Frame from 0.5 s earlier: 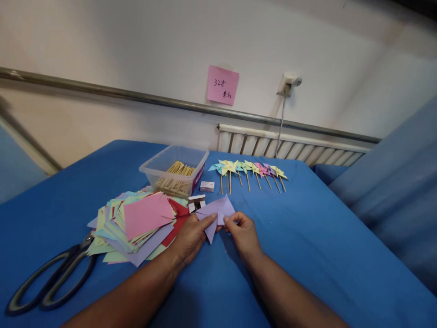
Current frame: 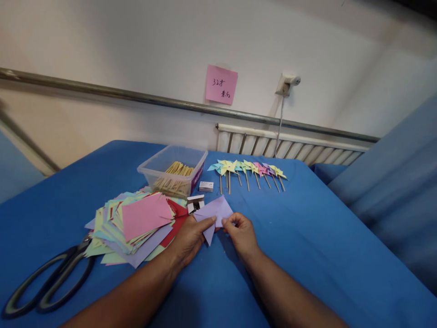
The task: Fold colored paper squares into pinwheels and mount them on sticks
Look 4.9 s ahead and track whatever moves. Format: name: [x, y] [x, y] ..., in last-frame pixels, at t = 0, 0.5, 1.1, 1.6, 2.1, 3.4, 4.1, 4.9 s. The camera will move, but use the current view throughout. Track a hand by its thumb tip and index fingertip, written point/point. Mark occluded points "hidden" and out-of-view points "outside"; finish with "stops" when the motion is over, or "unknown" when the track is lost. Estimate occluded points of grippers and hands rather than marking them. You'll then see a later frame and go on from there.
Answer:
lavender paper pinwheel: [215, 215] [213, 217] [213, 217] [217, 214] [218, 214] [222, 226] [225, 215] [220, 220]
left hand: [219, 218]/[219, 214] [219, 217]/[218, 214] [216, 216]/[216, 214] [220, 220]/[223, 212] [222, 219]/[223, 215] [224, 226]/[223, 223] [222, 221]/[226, 215] [221, 221]/[223, 216]
right hand: [223, 219]/[227, 227] [220, 221]/[221, 227] [221, 224]/[225, 231] [224, 219]/[227, 227] [223, 221]/[227, 228] [221, 223]/[228, 222] [228, 213]/[226, 207] [231, 215]/[226, 217]

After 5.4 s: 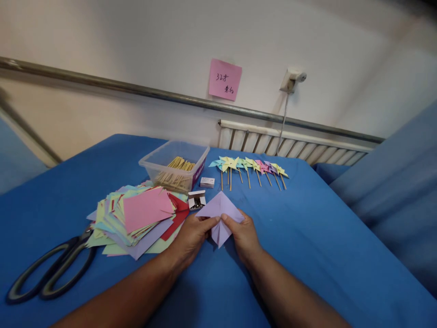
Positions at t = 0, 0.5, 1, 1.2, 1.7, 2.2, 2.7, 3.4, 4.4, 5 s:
lavender paper pinwheel: [221, 216] [214, 210] [211, 208] [214, 209] [216, 209] [217, 210] [217, 211] [217, 212] [224, 220] [221, 216]
left hand: [225, 218]/[226, 217] [217, 212]/[218, 215] [214, 212]/[214, 216] [219, 216]/[218, 217] [221, 215]/[217, 219] [221, 216]/[216, 222] [222, 217]/[216, 225] [221, 218]/[217, 224] [220, 221]/[217, 222] [221, 217]/[223, 213]
right hand: [223, 215]/[222, 209] [227, 215]/[230, 202] [216, 226]/[214, 222] [220, 218]/[222, 224] [223, 216]/[227, 223] [221, 218]/[226, 224] [221, 216]/[227, 224] [221, 217]/[227, 225] [221, 216]/[221, 217] [221, 214]/[218, 213]

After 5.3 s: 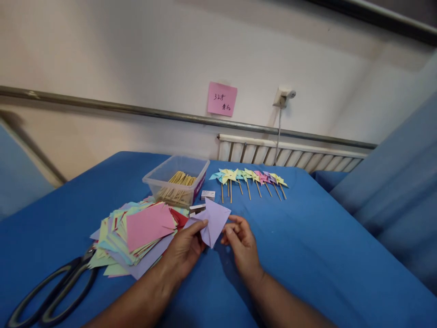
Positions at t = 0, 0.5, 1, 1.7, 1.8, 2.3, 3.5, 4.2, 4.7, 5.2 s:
lavender paper pinwheel: [212, 221] [216, 225] [220, 229] [217, 227] [218, 230] [223, 241] [213, 226] [219, 230] stops
left hand: [211, 223]/[211, 216] [215, 228]/[216, 223] [222, 229]/[223, 227] [220, 229]/[221, 230] [220, 232]/[221, 233] [222, 243]/[218, 245] [212, 225]/[213, 218] [220, 230]/[221, 227] [222, 230]/[223, 228] unknown
right hand: [227, 228]/[228, 219] [218, 239]/[218, 240] [222, 234]/[227, 240] [225, 230]/[228, 227] [232, 224]/[234, 216] [220, 237]/[225, 230] [221, 240]/[219, 231] [223, 230]/[227, 239] [223, 231]/[228, 240] [223, 231]/[229, 228]

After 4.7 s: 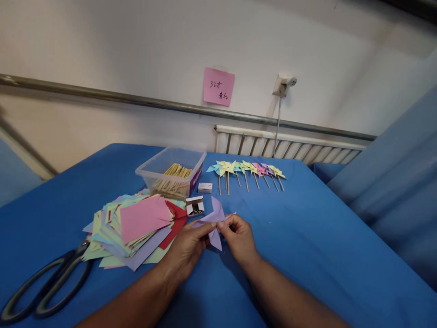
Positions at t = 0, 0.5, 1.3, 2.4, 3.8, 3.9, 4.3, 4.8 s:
lavender paper pinwheel: [216, 222] [214, 221] [219, 224] [216, 227] [165, 192] stops
right hand: [219, 223]/[224, 231] [219, 223]/[225, 220] [220, 224]/[225, 215] [226, 219]/[225, 213] [194, 210]/[195, 210] [193, 209]/[194, 210] [195, 211]/[194, 210] [195, 206]/[196, 207]

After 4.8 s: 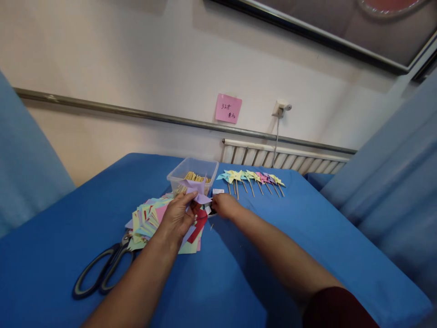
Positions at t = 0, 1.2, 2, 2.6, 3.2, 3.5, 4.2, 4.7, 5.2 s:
lavender paper pinwheel: [197, 192] [207, 197] [212, 198] [214, 199] stops
left hand: [198, 195]/[194, 189] [209, 198]/[205, 195] [213, 201]/[210, 196] [215, 201]/[213, 195] stops
right hand: [214, 206]/[213, 207] [232, 224]/[230, 226] [232, 221]/[230, 221] [238, 218]/[233, 217] [236, 222]/[234, 222] [239, 221]/[237, 225] [241, 219]/[239, 219] [240, 221]/[237, 221] [240, 221]/[237, 223]

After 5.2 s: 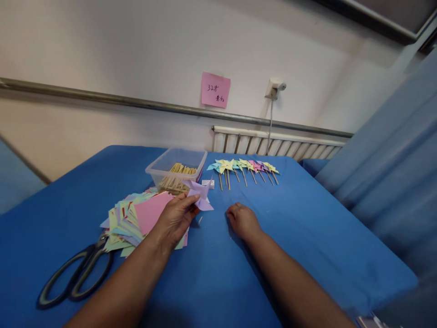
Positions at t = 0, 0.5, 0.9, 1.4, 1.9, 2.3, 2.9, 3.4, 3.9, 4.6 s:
lavender paper pinwheel: [200, 194] [201, 195] [207, 199] [217, 205] [219, 205] [218, 206] [218, 205] [218, 205] [218, 203] [223, 211]
small metal pin: hidden hidden hidden [219, 210] [221, 209] [233, 201] [233, 204] [216, 216] hidden hidden
left hand: [203, 197]/[199, 191] [203, 197]/[201, 192] [207, 200]/[204, 200] [220, 209]/[217, 209] [222, 209]/[218, 209] [217, 207]/[214, 207] [218, 206]/[214, 206] [219, 207]/[216, 207] [220, 207]/[217, 207] [223, 211]/[219, 211]
right hand: [229, 214]/[227, 216] [228, 214]/[228, 217] [231, 212]/[230, 214] [220, 211]/[219, 212] [226, 210]/[223, 212] [235, 204]/[234, 204] [234, 206]/[234, 206] [220, 217]/[220, 215] [222, 213]/[222, 217] [228, 206]/[230, 198]

